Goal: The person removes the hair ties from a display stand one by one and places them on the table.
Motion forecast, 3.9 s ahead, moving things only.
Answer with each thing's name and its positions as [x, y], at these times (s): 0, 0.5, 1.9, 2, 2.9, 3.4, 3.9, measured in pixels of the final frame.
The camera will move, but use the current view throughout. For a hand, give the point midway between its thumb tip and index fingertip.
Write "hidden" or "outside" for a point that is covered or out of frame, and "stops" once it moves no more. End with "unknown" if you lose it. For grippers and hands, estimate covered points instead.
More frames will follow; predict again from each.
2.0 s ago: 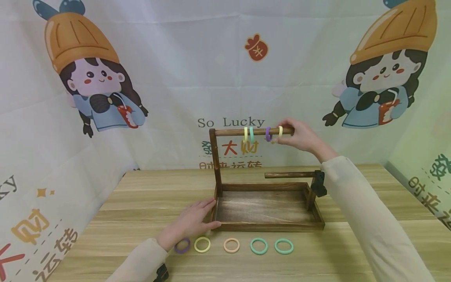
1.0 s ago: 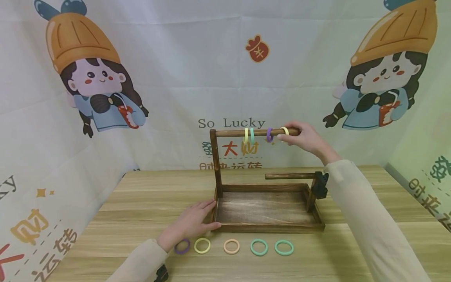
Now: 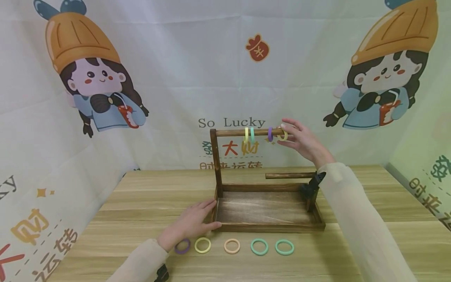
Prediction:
yellow hair tie: [284, 134] [282, 135] [290, 131] [291, 131] [295, 131] [298, 131] [304, 131]
purple hair tie: [270, 135] [270, 135] [276, 134] [277, 134] [280, 134] stops
right hand: [273, 124] [273, 123] [272, 131] [271, 132] [277, 132] [279, 129] [282, 128]

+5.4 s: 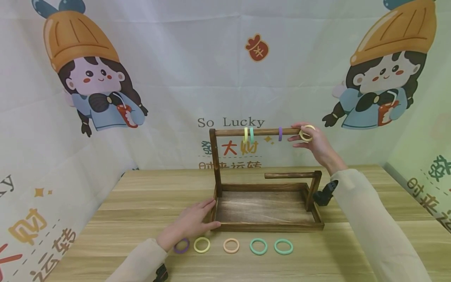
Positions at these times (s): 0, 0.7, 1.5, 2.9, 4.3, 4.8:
yellow hair tie: [307, 133] [313, 133] [319, 142] [316, 163] [313, 213] [313, 229]
right hand: [285, 127] [293, 127] [300, 135] [301, 154] [296, 198] [295, 213]

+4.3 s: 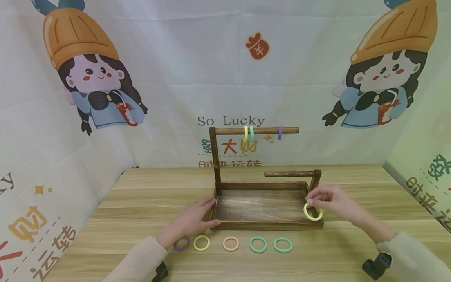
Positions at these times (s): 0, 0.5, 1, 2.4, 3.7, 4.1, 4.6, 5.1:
yellow hair tie: [313, 211] [312, 228] [310, 241] [310, 247] stops
right hand: [296, 197] [295, 212] [293, 224] [293, 222] [301, 169] [301, 160] [295, 143] [283, 133]

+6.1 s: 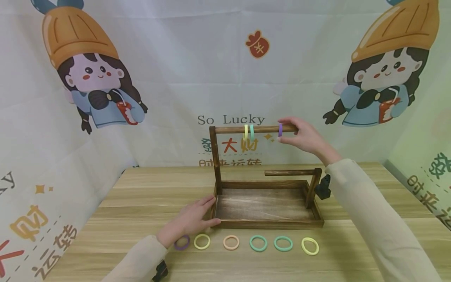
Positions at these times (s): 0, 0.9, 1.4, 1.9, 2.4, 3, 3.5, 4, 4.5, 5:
purple hair tie: [280, 130] [283, 130] [283, 128] [285, 125] [290, 124] [293, 123] [299, 124] [306, 127] [309, 134] [314, 144]
right hand: [269, 131] [271, 131] [271, 129] [273, 127] [276, 125] [279, 124] [286, 123] [294, 124] [297, 130] [301, 139]

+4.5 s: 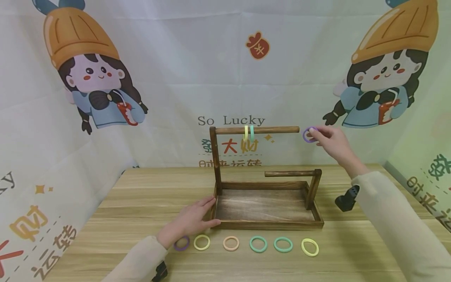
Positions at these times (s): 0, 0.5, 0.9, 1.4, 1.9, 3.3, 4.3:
purple hair tie: [309, 135] [314, 145] [321, 152] [332, 161] [335, 176] [335, 229] [332, 244]
right hand: [297, 131] [301, 140] [306, 147] [317, 156] [320, 170] [318, 218] [315, 226]

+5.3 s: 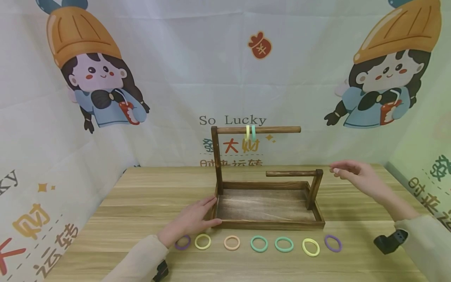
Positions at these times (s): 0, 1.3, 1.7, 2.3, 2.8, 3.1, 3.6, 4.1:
right hand: [319, 166] [286, 127] [266, 125] [248, 128] [245, 133] stops

